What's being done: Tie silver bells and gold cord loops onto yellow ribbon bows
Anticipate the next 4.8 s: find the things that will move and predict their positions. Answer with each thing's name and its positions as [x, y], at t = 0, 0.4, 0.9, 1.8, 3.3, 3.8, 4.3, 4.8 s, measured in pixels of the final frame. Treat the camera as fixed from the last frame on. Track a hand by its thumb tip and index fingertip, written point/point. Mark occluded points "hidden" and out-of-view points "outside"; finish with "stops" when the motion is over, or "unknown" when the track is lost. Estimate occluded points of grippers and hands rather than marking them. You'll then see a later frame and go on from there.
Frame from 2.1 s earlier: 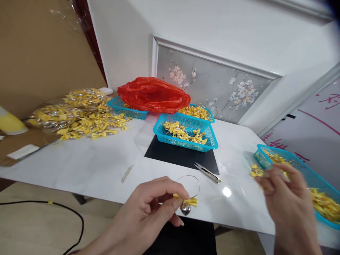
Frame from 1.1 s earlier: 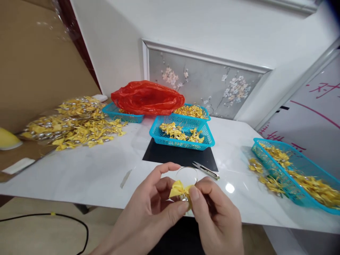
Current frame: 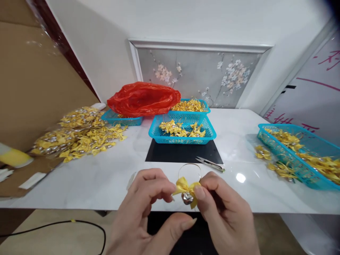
yellow ribbon bow with silver bell and gold loop: [187, 191] [190, 194] [193, 194] [189, 194] [185, 198] [187, 197] [165, 193] [156, 184]
needle with yellow thread: [203, 179] [202, 179] [201, 178] [200, 210] [196, 179] [191, 189] [186, 201] [172, 191]
left hand: [186, 209]/[181, 195] [189, 201]/[191, 202] [188, 193]/[188, 187] [184, 190]/[186, 190] [187, 207]/[186, 194] [189, 208]/[184, 194] [160, 195]/[165, 188] [152, 177]/[157, 179]
right hand: [198, 188]/[198, 204] [199, 194]/[197, 209] [204, 192]/[201, 208] [203, 197]/[202, 202] [203, 188]/[194, 193] [198, 190]/[194, 201] [193, 194]/[185, 200] [190, 194]/[174, 192]

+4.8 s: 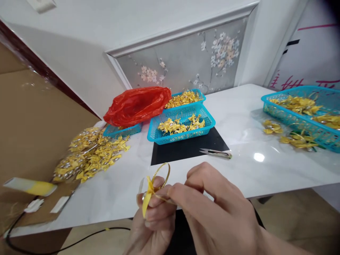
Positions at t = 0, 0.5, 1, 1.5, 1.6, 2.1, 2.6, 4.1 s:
yellow ribbon bow with silver bell and gold loop: [150, 193] [165, 198] [182, 201] [184, 207] [185, 207] [183, 201] stops
needle with yellow thread: [164, 198] [178, 205] [192, 217] hidden hidden hidden hidden hidden
left hand: [142, 188]/[154, 186] [159, 205]/[163, 200] [179, 210]/[173, 212] [184, 218]/[182, 217] [185, 219]/[184, 219] [172, 196]/[182, 204] [172, 193]/[184, 207] [176, 195]/[185, 205]
right hand: [182, 198]/[166, 199] [196, 193]/[181, 203] [195, 192]/[192, 205] [198, 196]/[195, 212] [198, 197]/[195, 212] [200, 196]/[190, 206] [199, 195]/[189, 205] [203, 198]/[186, 201]

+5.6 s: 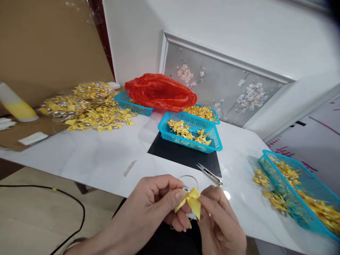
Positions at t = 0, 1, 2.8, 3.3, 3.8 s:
yellow ribbon bow with silver bell and gold loop: [190, 198] [195, 196] [175, 176] [150, 161] [179, 184]
needle with yellow thread: hidden [183, 222] hidden hidden [201, 238]
left hand: [194, 189]/[194, 201] [191, 192]/[191, 192] [175, 179]/[177, 174] [155, 165]/[154, 161] [180, 188]/[178, 174]
right hand: [199, 205]/[193, 200] [198, 203]/[194, 203] [201, 235]/[185, 242] unknown

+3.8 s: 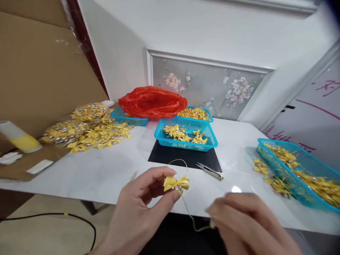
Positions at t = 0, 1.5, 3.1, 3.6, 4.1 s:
yellow ribbon bow with silver bell and gold loop: [176, 184] [182, 184] [188, 190] [190, 200] [191, 199]
needle with yellow thread: [198, 227] [182, 201] [180, 205] [181, 217] [181, 215]
left hand: [178, 188]/[175, 176] [178, 187]/[181, 184] [181, 192]/[188, 193] [191, 200]/[192, 203] [192, 198]/[190, 199]
right hand: [225, 213]/[212, 213] [196, 194]/[188, 199] [191, 192]/[198, 182] [191, 190]/[192, 198] [198, 180]/[199, 191]

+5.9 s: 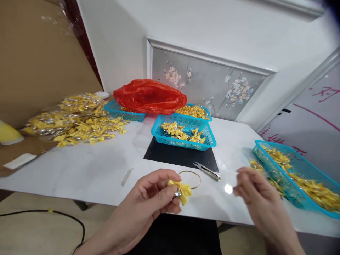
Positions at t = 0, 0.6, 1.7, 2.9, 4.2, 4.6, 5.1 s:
yellow ribbon bow with silver bell and gold loop: [182, 191] [186, 189] [187, 188] [197, 187] [176, 179] [171, 177] [173, 182]
needle with yellow thread: hidden hidden hidden [193, 216] hidden [182, 222] [165, 202]
left hand: [178, 188]/[179, 182] [190, 203]/[188, 179] [185, 181]/[184, 180] [175, 175]/[185, 177] [169, 181]/[181, 174] [169, 183]/[177, 175] [168, 184]/[179, 196]

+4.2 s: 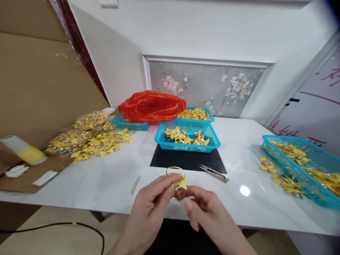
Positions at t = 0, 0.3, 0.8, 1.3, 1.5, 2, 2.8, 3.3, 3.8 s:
yellow ribbon bow with silver bell and gold loop: [180, 183] [175, 182] [177, 187] [173, 183] [172, 183] [174, 184] [179, 186] [176, 182] [178, 183]
needle with yellow thread: hidden [187, 225] [172, 207] [186, 229] [172, 213] [170, 207] hidden hidden [187, 185]
left hand: [174, 186]/[184, 178] [174, 188]/[180, 180] [172, 190]/[183, 200] [169, 185]/[173, 195] [170, 188]/[173, 199] [167, 182]/[174, 189] [173, 189]/[182, 193] [168, 191]/[183, 187] [172, 186]/[179, 193]
right hand: [182, 197]/[178, 199] [188, 199]/[185, 215] [172, 223]/[164, 237] [197, 205]/[185, 199] [189, 191]/[177, 193] [190, 189]/[175, 186] [185, 192]/[173, 179] [180, 185]/[172, 186] [198, 179]/[193, 186]

